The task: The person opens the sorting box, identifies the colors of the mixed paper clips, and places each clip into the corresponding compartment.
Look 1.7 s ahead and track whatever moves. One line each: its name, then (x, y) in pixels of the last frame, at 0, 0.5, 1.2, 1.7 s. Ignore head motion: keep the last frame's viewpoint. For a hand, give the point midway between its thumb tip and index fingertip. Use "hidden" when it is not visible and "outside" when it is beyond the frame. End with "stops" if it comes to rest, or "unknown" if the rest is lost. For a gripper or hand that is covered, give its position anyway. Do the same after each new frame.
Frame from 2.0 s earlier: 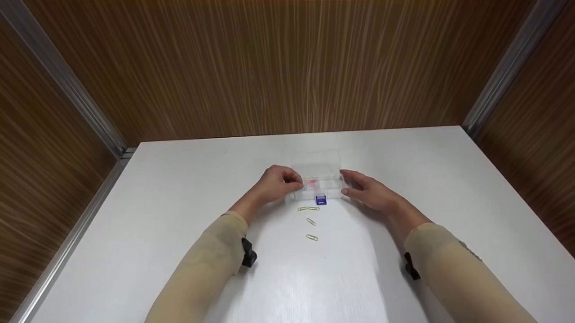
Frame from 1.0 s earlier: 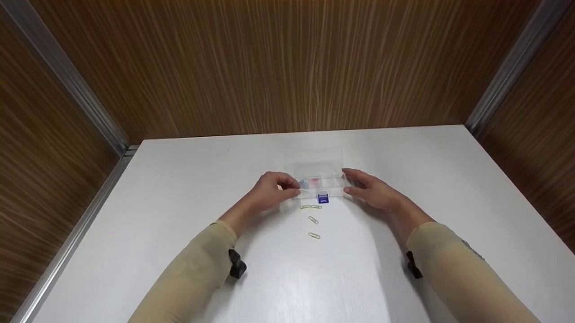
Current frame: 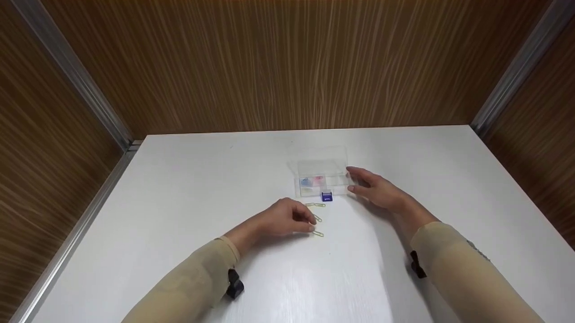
yellow paper clip: (318, 234) (318, 234) (316, 234) (312, 213)
left hand: (318, 226) (320, 230) (317, 230) (313, 210)

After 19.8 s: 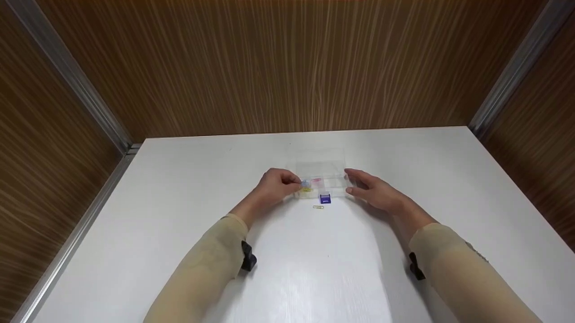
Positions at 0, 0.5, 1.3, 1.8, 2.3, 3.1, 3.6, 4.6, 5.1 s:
left hand: (306, 184) (308, 194) (322, 206) (322, 206) (323, 206) (322, 206) stops

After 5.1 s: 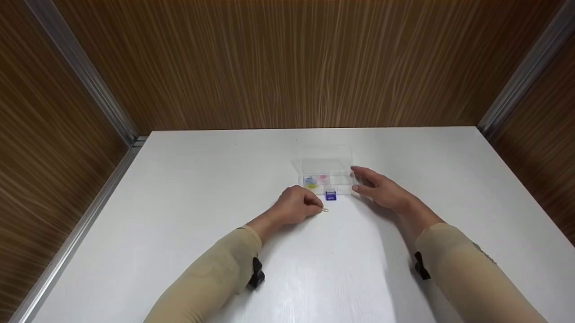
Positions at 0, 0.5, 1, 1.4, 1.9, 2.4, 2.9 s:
yellow paper clip: (323, 210) (324, 210) (323, 211) (322, 210) (322, 208) (320, 202) (319, 185)
left hand: (326, 207) (325, 208) (325, 208) (324, 208) (324, 208) (321, 200) (321, 182)

